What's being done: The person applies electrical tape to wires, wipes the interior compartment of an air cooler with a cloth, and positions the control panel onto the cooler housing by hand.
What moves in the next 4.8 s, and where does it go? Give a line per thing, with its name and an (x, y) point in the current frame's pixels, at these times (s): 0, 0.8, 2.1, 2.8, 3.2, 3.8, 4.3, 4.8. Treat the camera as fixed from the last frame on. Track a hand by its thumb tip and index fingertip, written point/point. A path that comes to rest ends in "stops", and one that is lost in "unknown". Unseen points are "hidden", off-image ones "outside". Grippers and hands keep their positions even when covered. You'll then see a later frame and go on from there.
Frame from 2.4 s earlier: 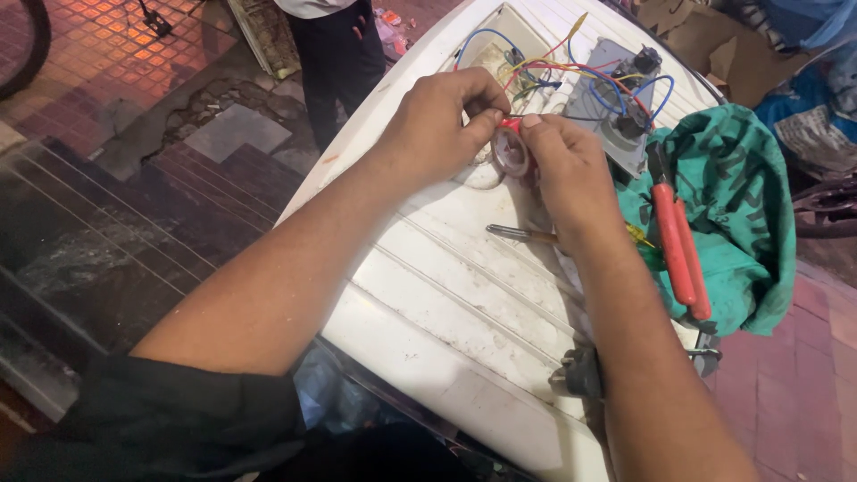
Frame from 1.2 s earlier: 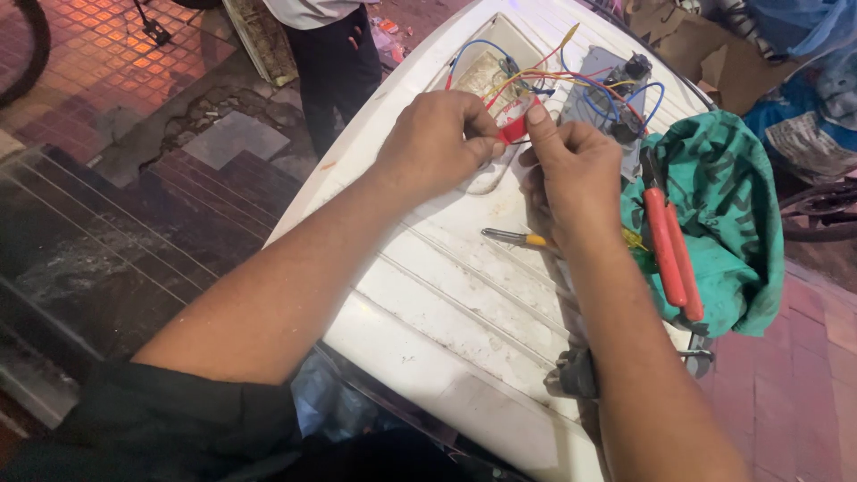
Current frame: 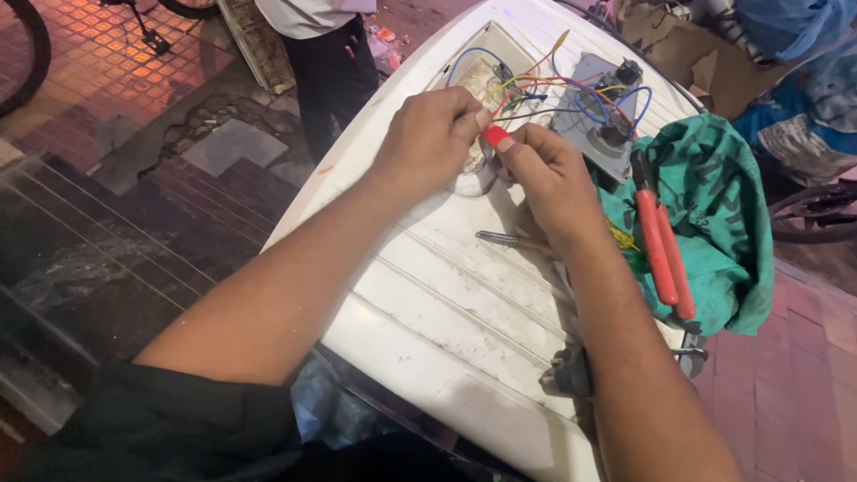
red electrical tape roll: (497, 139) (518, 159) (496, 138) (501, 145) (513, 157) (517, 119) (501, 97) (506, 103)
bundle of coloured wires: (525, 91) (524, 93) (522, 92) (529, 93) (531, 90) (543, 84) stops
left hand: (485, 118)/(478, 124) (485, 142)/(486, 136) (484, 126)/(484, 122) (484, 138)/(480, 133) (481, 141)/(483, 131) (487, 150)/(479, 138) (483, 135)/(473, 141) (496, 136)/(478, 144)
right hand: (508, 147)/(499, 163) (540, 138)/(501, 133) (501, 139)/(507, 149) (520, 137)/(504, 158) (540, 121)/(513, 140) (537, 124)/(517, 135) (504, 132)/(514, 135) (507, 144)/(505, 126)

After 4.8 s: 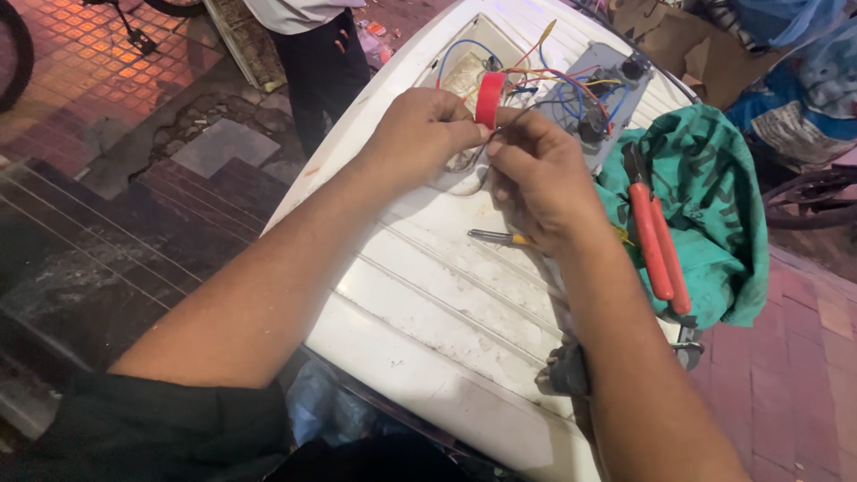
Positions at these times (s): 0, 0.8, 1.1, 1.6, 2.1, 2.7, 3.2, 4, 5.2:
red electrical tape roll: (490, 100) (499, 138) (502, 153) (491, 163) (496, 168) (487, 147) (515, 153) (499, 114) hidden
bundle of coloured wires: (528, 83) (520, 86) (516, 81) (508, 87) (506, 88) (508, 89) (511, 88) (511, 84) (515, 90)
left hand: (481, 133)/(464, 142) (480, 121)/(469, 124) (480, 127)/(473, 128) (470, 142)/(484, 125) (442, 122)/(450, 89) (472, 132)/(472, 126) (479, 135)/(477, 131) (486, 136)/(472, 136) (480, 95)/(475, 104)
right hand: (492, 142)/(489, 123) (492, 136)/(495, 153) (511, 119)/(499, 137) (511, 134)/(501, 140) (509, 132)/(502, 139) (475, 163)/(482, 142) (530, 141)/(501, 137) (490, 151)/(498, 140) (472, 152)/(475, 161)

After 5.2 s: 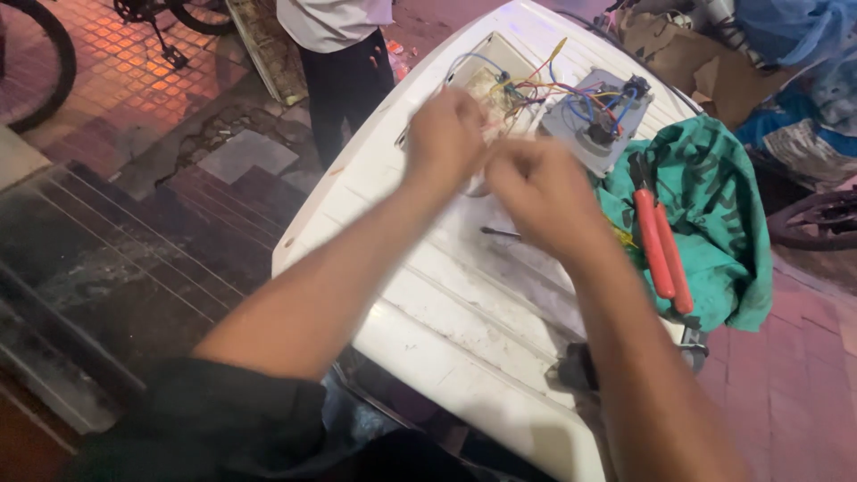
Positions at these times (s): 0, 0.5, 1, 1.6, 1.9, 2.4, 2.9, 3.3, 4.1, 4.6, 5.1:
red electrical tape roll: hidden (551, 146) (555, 158) (555, 162) (555, 163) (557, 162) (558, 160) (558, 164) hidden hidden hidden
bundle of coloured wires: (528, 92) (525, 82) (525, 88) (532, 86) (533, 88) (527, 90) (530, 83) (530, 87) (508, 85) stops
black power plug with cord: (577, 370) (577, 370) (577, 370) (577, 370) (577, 370) (577, 370) (577, 370) (577, 370) (577, 370) (577, 370) (613, 371)
left hand: (494, 98)/(489, 106) (509, 126)/(494, 128) (503, 148)/(499, 146) (506, 162)/(501, 154) (504, 159)/(501, 151) (435, 106)/(472, 84) (518, 149)/(510, 146) (492, 115)/(490, 116) (448, 96)/(432, 58) (573, 224)/(586, 202) (605, 390)/(626, 342)
right hand: (483, 152)/(487, 161) (566, 111)/(533, 105) (567, 121)/(532, 117) (565, 127)/(528, 124) (563, 128)/(527, 127) (568, 128)/(534, 123) (568, 125)/(535, 122) (572, 128)/(547, 118) (670, 114)/(648, 127) (674, 119)/(656, 128) (715, 93)/(686, 108)

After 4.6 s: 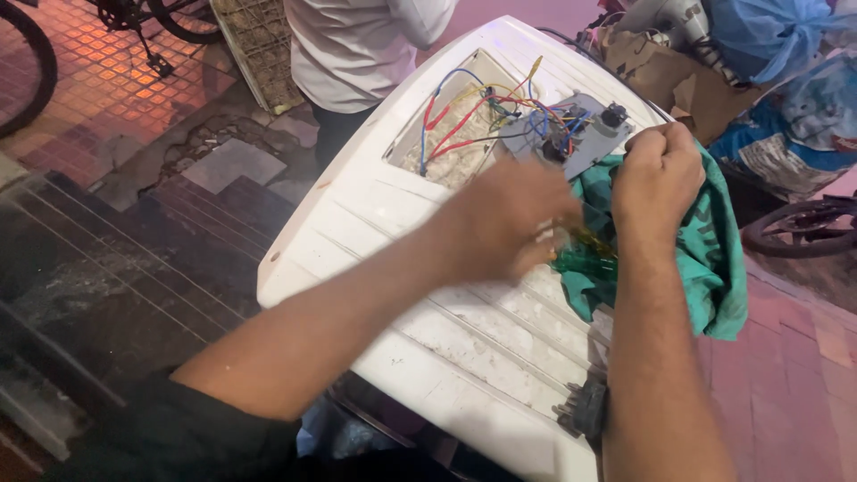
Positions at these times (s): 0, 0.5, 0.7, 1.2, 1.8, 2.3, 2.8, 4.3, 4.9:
grey control panel with three knobs: (568, 137) (568, 137) (568, 137) (568, 137) (576, 134) (588, 111) (549, 119) (588, 97) (575, 91)
bundle of coloured wires: (493, 112) (493, 112) (493, 112) (493, 112) (493, 112) (516, 104) (507, 91) (509, 101) (508, 93)
black power plug with cord: (584, 408) (604, 390) (512, 388) (358, 294) (509, 355) stops
left hand: (562, 239)/(574, 218) (594, 405)/(614, 357) (518, 377)/(507, 356) (356, 297)/(361, 289) (481, 247)/(501, 195) (485, 107)/(470, 106) (488, 71)/(467, 103) (459, 90)/(471, 67) (456, 62)/(465, 64)
right hand: (657, 137)/(639, 145) (695, 113)/(668, 127) (615, 157)/(598, 159) (544, 182)/(555, 156) (547, 138)/(565, 145) (553, 140)/(578, 125) (533, 143)/(553, 123) (638, 132)/(648, 83) (629, 126)/(634, 119)

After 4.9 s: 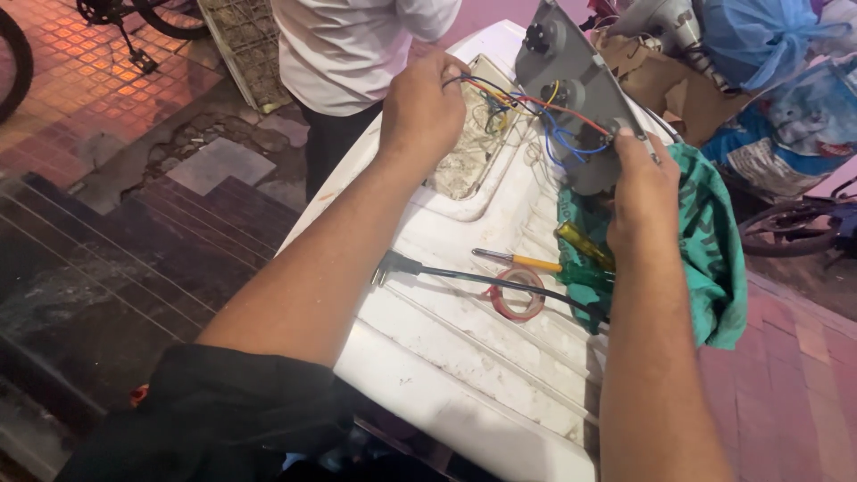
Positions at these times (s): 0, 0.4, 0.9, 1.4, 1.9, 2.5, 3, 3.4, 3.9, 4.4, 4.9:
grey control panel with three knobs: (573, 99) (573, 102) (510, 114) (565, 112) (566, 111) (412, 52) (341, 12) (401, 33) (473, 39) (534, 93) (643, 111)
bundle of coloured wires: (506, 102) (510, 111) (424, 209) (434, 204) (435, 204) (465, 117) (445, 124) (455, 146) (486, 183) (483, 203) (482, 131)
left hand: (453, 70)/(461, 72) (482, 111)/(478, 33) (483, 117)/(483, 80) (493, 116)/(517, 81) (492, 117)/(519, 82) (378, 26)/(413, 29) (300, 2)/outside outside (451, 36)/(426, 19) (492, 86)/(486, 64) (466, 160)/(435, 65)
right hand: (626, 134)/(629, 126) (618, 130)/(610, 116) (553, 140)/(568, 86) (639, 119)/(626, 112) (639, 123)/(625, 125) (523, 163)/(519, 156) (518, 175)/(514, 167) (519, 171)/(519, 155) (491, 175)/(499, 168) (586, 130)/(558, 122) (660, 159)/(647, 151)

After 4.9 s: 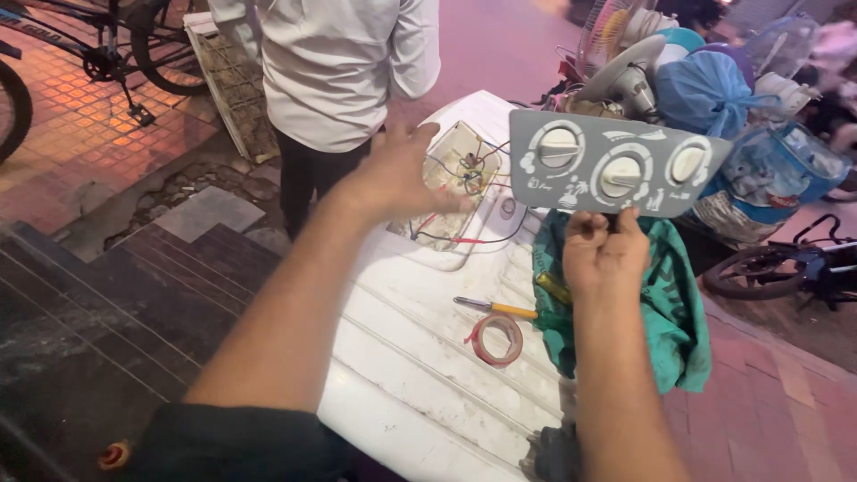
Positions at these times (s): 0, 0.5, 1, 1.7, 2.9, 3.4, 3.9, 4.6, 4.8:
grey control panel with three knobs: (617, 166) (588, 168) (593, 189) (570, 198) (560, 165) (504, 162) (508, 168) stops
bundle of coloured wires: (471, 181) (465, 173) (479, 176) (468, 191) (433, 191) (447, 213) (456, 209) stops
left hand: (457, 209)/(429, 125) (429, 175)/(422, 132) (439, 172)/(446, 150) (453, 152)/(462, 133) (541, 232)/(532, 160) (468, 159)/(481, 140) (471, 158)/(485, 137) (475, 161)/(487, 146) (475, 162)/(487, 148)
right hand: (635, 208)/(623, 201) (631, 200)/(615, 195) (606, 202)/(592, 200) (588, 213)/(577, 205) (594, 189)/(586, 173) (574, 194)/(581, 170) (515, 195)/(525, 169) (527, 190)/(517, 194) (529, 188)/(515, 197)

